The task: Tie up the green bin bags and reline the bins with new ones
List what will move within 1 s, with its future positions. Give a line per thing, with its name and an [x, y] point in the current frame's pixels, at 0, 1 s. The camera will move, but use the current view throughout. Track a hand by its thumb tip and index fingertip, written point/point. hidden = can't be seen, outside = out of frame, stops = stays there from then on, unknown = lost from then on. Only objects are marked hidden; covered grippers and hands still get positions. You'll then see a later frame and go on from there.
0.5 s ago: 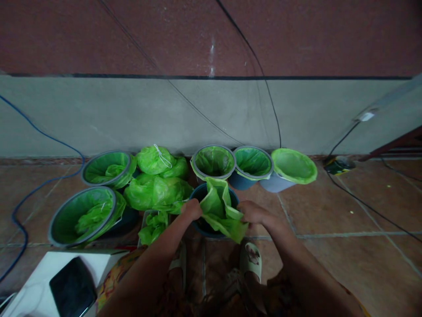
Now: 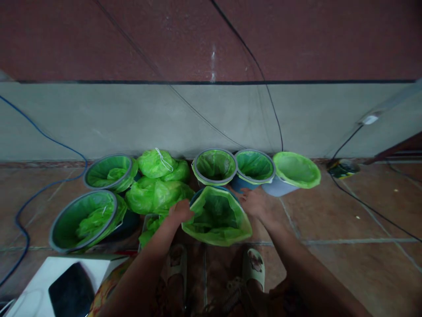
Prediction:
left hand: [194, 214]/[191, 208] [198, 197]/[197, 196]
right hand: [240, 197]/[240, 193] [231, 202]/[230, 201]

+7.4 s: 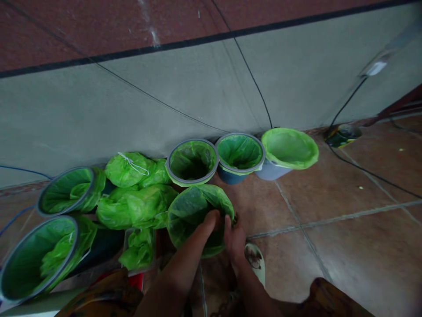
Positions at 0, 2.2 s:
green bin bag: [198, 218] [204, 232]
dark blue plastic bin: [200, 225] [204, 235]
right hand: [231, 216]/[235, 213] [233, 210]/[240, 204]

